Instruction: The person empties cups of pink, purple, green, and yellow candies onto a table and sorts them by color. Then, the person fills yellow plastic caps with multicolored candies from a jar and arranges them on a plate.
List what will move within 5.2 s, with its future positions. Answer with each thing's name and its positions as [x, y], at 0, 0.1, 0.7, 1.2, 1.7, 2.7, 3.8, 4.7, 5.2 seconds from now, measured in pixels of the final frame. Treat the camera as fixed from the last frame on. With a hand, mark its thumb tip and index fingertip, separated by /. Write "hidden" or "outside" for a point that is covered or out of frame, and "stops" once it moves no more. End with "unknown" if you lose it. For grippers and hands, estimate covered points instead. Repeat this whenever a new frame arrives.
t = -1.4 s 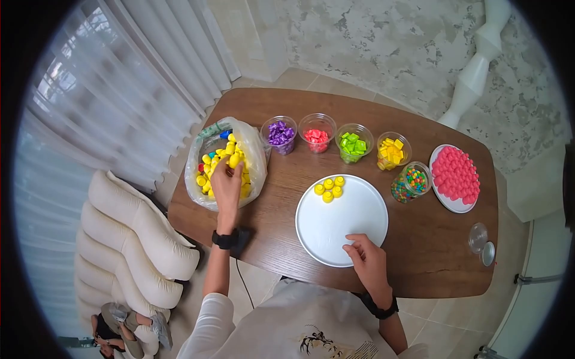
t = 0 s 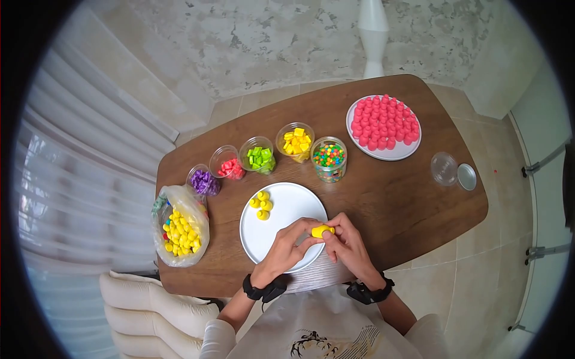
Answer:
yellow plastic capsule: [322, 232] [329, 231] [322, 153] [324, 223] [293, 244] hidden hidden hidden hidden
yellow plastic capsule: [262, 215] [262, 215] [262, 215] [262, 215] [262, 215] [265, 221] [322, 154] [308, 240] [299, 246]
left hand: [321, 241]/[319, 228] [329, 241]/[328, 228] [317, 161]/[325, 145] [322, 233]/[323, 217] [285, 255]/[283, 242] [269, 226]/[259, 217] [315, 158]/[322, 143] [311, 247]/[307, 235] [300, 255]/[299, 242]
right hand: [324, 231]/[326, 231] [341, 223]/[338, 227] [341, 228]/[343, 225] [325, 228]/[326, 219] [293, 249]/[293, 246] [298, 248]/[292, 242] [338, 228]/[336, 230] [313, 240]/[317, 235] [297, 250]/[301, 244]

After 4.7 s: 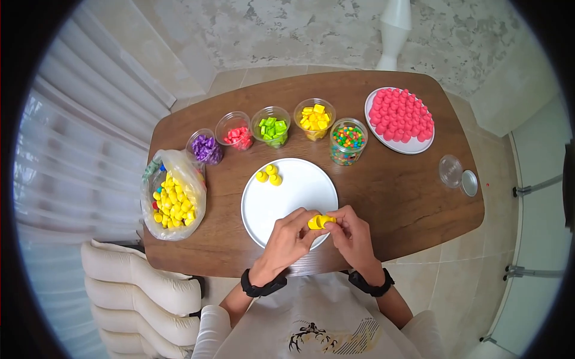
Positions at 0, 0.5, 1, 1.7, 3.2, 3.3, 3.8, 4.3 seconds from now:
yellow plastic capsule: [320, 222] [308, 228] [181, 203] hidden hidden hidden hidden hidden
yellow plastic capsule: [261, 177] [261, 177] [261, 177] [265, 179] [343, 160] [344, 187] [332, 215] [180, 198]
left hand: [324, 230]/[321, 217] [311, 237]/[310, 224] [187, 200]/[182, 203] [269, 188]/[259, 175] [348, 171]/[349, 151] [347, 198]/[351, 175] [331, 221]/[334, 202] [185, 196]/[182, 201]
right hand: [326, 222]/[330, 218] [308, 231]/[313, 225] [302, 234]/[303, 224] [310, 234]/[311, 232] [352, 210]/[354, 200] [356, 206]/[357, 195] [330, 220]/[334, 207] [298, 231]/[303, 218]

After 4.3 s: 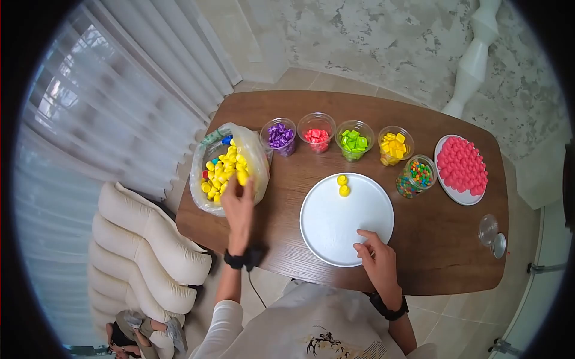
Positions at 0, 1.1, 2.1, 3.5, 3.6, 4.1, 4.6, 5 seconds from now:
yellow plastic capsule: [344, 190] [345, 204] [424, 174] [235, 175] [227, 167] hidden hidden hidden
yellow plastic capsule: [342, 180] [342, 180] [342, 180] [342, 180] [342, 180] [344, 184] [369, 229] [382, 231]
left hand: [250, 177]/[243, 180] [347, 215]/[347, 200] [417, 178]/[432, 168] [241, 178]/[230, 172] [231, 171]/[218, 164] [342, 192]/[346, 179] [367, 236]/[371, 222] [384, 241]/[384, 228]
right hand: [353, 245]/[360, 234] [365, 242]/[368, 231] [414, 236]/[410, 238] [357, 242]/[361, 235] [354, 241]/[357, 236] [363, 243]/[365, 240] [366, 237]/[378, 226] [388, 233]/[390, 232]

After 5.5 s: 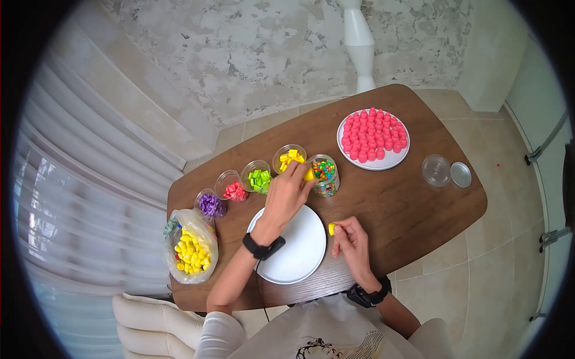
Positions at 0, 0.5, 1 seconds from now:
yellow plastic capsule: [309, 175] [311, 186] [308, 240]
left hand: [313, 182]/[307, 170] [314, 193]/[310, 179] [310, 249]/[307, 233]
right hand: [337, 225]/[334, 227] [330, 228]/[330, 230] [311, 240]/[315, 238]

